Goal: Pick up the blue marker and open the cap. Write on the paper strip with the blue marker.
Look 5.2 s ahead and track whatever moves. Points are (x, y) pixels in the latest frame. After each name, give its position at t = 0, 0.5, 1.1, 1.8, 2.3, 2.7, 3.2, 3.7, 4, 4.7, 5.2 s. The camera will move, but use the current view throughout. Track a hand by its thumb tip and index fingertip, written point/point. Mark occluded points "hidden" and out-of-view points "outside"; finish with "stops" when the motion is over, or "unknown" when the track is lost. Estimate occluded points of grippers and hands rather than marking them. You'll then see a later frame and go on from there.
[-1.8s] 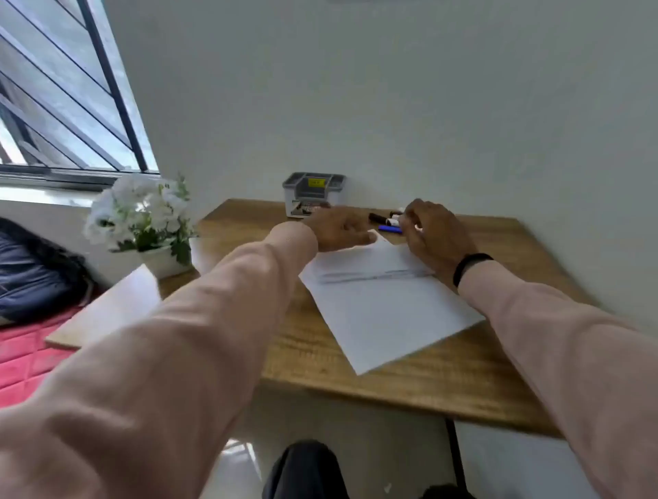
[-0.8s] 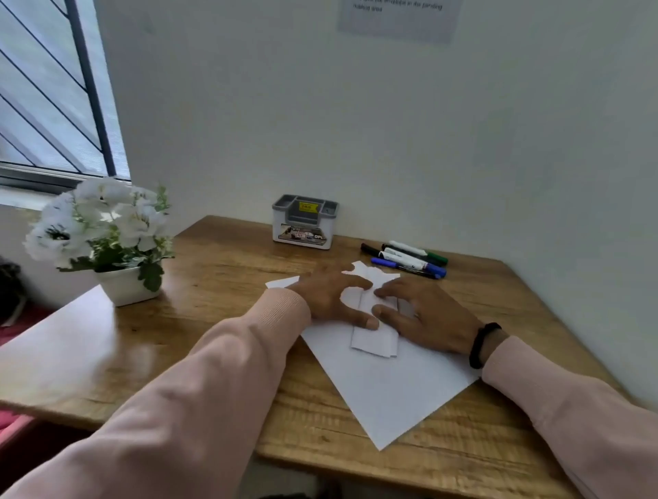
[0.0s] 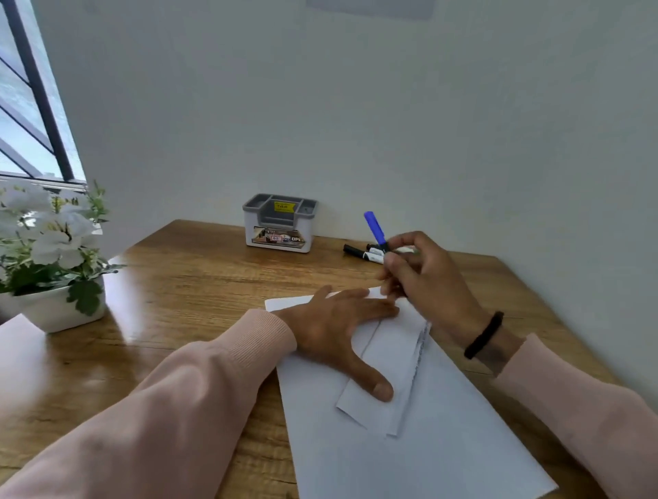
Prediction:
folded white paper strip: (391, 365) (385, 377) (385, 377) (385, 377) (384, 360) (339, 333) (340, 316) (336, 322) (332, 328) stops
large white paper sheet: (396, 422) (345, 394) stops
thin blue marker with black barrel: (386, 247) (371, 300) (372, 292) (388, 289) (447, 277) (389, 316) (366, 334) (354, 319) (357, 322) (360, 318) (363, 312)
slim blue marker cap: (374, 226) (367, 264) (356, 266) hidden hidden hidden hidden hidden hidden hidden hidden
left hand: (384, 384)/(398, 304) (357, 243)/(367, 261) (367, 255)/(376, 263) (313, 244)/(332, 251) (359, 403)/(388, 334) (327, 360)/(351, 310) (331, 331)/(347, 297) stops
right hand: (390, 255)/(388, 246) (379, 290)/(359, 298) (367, 277)/(358, 305) (385, 274)/(379, 267) (421, 241)/(423, 267) (349, 309)/(340, 317) (331, 353)/(325, 350) (328, 349)/(335, 355) (330, 351)/(339, 357) (326, 342)/(339, 350) (329, 334)/(339, 344)

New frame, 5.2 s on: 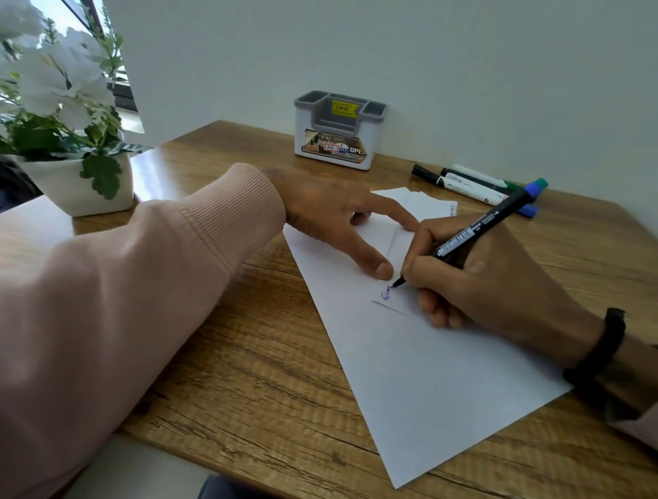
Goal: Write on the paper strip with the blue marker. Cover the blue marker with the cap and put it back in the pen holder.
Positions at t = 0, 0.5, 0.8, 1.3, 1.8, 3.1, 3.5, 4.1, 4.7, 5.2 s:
folded white paper strip: (403, 252) (409, 276) (404, 292) (420, 272) (433, 246) (433, 246) (433, 246) (433, 246) (433, 246) (444, 219)
thin blue marker with black barrel: (470, 234) (513, 220) (490, 240) (497, 236) (540, 224) (494, 229) (485, 231) (494, 214) (444, 171) (357, 53)
slim blue marker cap: hidden hidden (366, 218) (372, 195) (377, 174) (395, 167) (407, 158) (446, 166) (405, 126) (335, 27)
left hand: (400, 265)/(430, 221) (397, 272)/(433, 233) (394, 275)/(434, 236) (417, 242)/(436, 221) (409, 188)/(423, 159) (399, 171)/(410, 146) (405, 147)/(409, 144) (425, 152)/(450, 150) (401, 120)/(405, 117) (343, 37)/(332, 28)
right hand: (397, 263)/(410, 278) (432, 243)/(435, 256) (418, 264)/(418, 269) (432, 254)/(435, 265) (481, 193)/(471, 207) (478, 199)/(453, 184) (464, 204)/(447, 183) (501, 175)/(483, 245) (425, 213)/(455, 219) (407, 240)/(392, 221)

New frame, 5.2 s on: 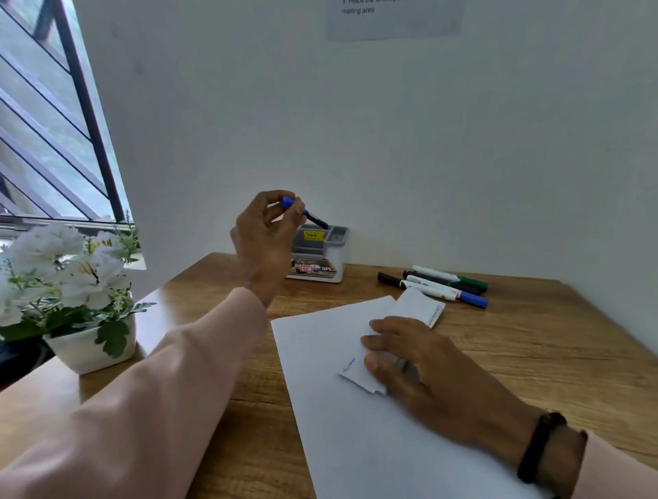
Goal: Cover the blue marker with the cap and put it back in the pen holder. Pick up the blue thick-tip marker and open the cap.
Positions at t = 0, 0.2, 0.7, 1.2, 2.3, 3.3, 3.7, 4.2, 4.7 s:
folded white paper strip: (399, 331) (391, 341) (391, 346) (405, 358) (434, 373) (400, 394) stops
thin blue marker with black barrel: (309, 217) (321, 223) (331, 238) stops
slim blue marker cap: (291, 205) (304, 210) (330, 234) stops
thick blue marker with white barrel: (446, 291) (446, 291) (446, 291) (446, 291) (461, 241) (427, 315) (411, 324) (405, 323) (425, 314)
thick blue marker cap: (473, 299) (473, 299) (473, 299) (473, 299) (491, 226) (414, 310) (392, 319) (382, 318) (325, 310)
left hand: (300, 205)/(291, 198) (314, 213)/(309, 205) (329, 225)/(309, 204) (398, 386)/(407, 317) (412, 413)/(434, 355) (397, 314)/(409, 296) (392, 318)/(396, 307) (383, 320)/(386, 309) (372, 327)/(364, 326)
right hand: (370, 356)/(360, 335) (368, 365)/(355, 335) (368, 369)/(365, 337) (409, 365)/(409, 351) (483, 219)/(474, 224) (412, 313)/(413, 299) (397, 329)/(408, 336) (395, 329)/(418, 344) (420, 313)/(420, 311)

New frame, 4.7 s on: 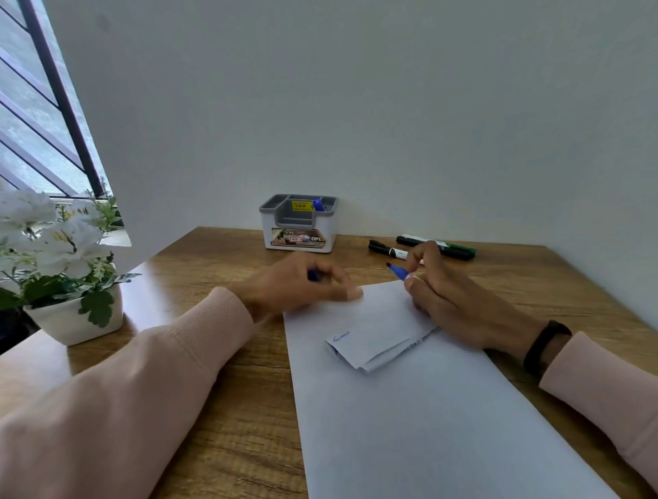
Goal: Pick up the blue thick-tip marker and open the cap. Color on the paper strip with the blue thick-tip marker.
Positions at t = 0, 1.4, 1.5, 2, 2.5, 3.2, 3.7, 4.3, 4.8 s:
thick blue marker with white barrel: (413, 279) (415, 305) (415, 302) (409, 300) (415, 295) (419, 291) stops
thick blue marker cap: (314, 275) (336, 304) (335, 303) (333, 300) stops
left hand: (360, 290)/(354, 291) (379, 318)/(390, 296) (377, 316)/(390, 297) (374, 317)/(387, 294) (373, 316)/(383, 295) (374, 318)/(385, 295) stops
right hand: (408, 277)/(408, 275) (385, 329)/(380, 332) (385, 326)/(381, 332) (383, 321)/(385, 328) (385, 320)/(389, 325) (386, 311)/(390, 319) stops

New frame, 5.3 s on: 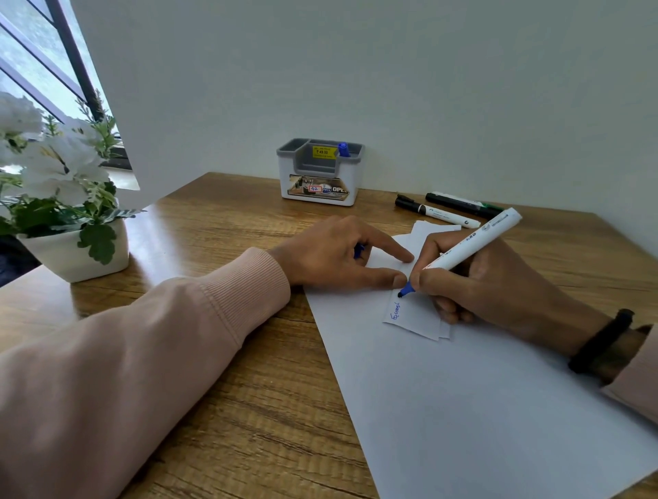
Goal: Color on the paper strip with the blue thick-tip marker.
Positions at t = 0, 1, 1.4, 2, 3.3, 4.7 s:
folded white paper strip: (419, 293) (418, 297) (412, 297) (415, 297) hidden (427, 274)
thick blue marker with white barrel: (463, 251) (462, 247) (465, 245) stops
thick blue marker cap: (359, 250) (359, 251) (360, 250) (359, 251) hidden (370, 226)
right hand: (417, 277)/(420, 283) (415, 271)/(429, 280) (417, 271)/(431, 279) (419, 267)/(434, 277) (421, 256)/(433, 267) (433, 222)/(436, 223)

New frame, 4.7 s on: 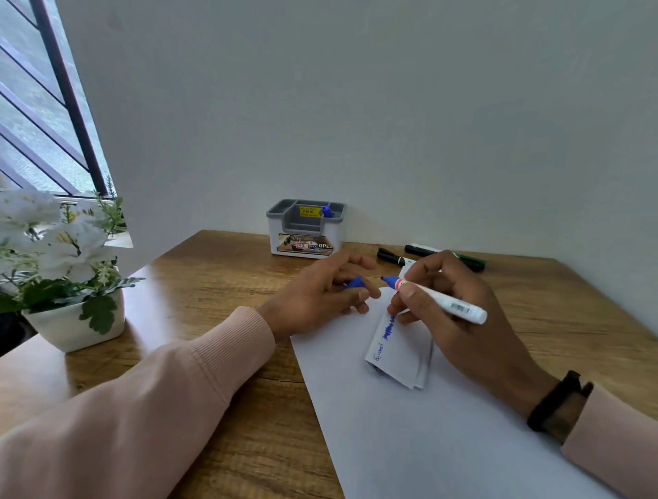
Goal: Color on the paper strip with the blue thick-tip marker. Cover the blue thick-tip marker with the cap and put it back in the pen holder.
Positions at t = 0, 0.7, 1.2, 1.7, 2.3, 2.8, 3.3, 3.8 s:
folded white paper strip: (404, 340) (404, 340) (404, 340) (404, 340) (404, 340) (404, 340) (388, 331) (377, 320)
thick blue marker with white barrel: (437, 299) (418, 311) (412, 305) (412, 300) (400, 306) (404, 316) (416, 269) (365, 182)
thick blue marker cap: (354, 283) (360, 291) (373, 284) (380, 273) (374, 277) (388, 274) (424, 241) (391, 156)
left hand: (364, 290)/(373, 269) (362, 299)/(377, 277) (355, 283)/(366, 261) (424, 325)/(390, 223) (424, 339)/(387, 222) (421, 356)/(402, 231) (399, 352)/(399, 290) (380, 340)/(389, 297)
right hand: (407, 283)/(410, 283) (387, 302)/(390, 293) (394, 293)/(388, 290) (399, 305)/(392, 285) (392, 324)/(373, 289) (393, 296)/(387, 283) (415, 253)/(429, 227) (374, 165)/(393, 145)

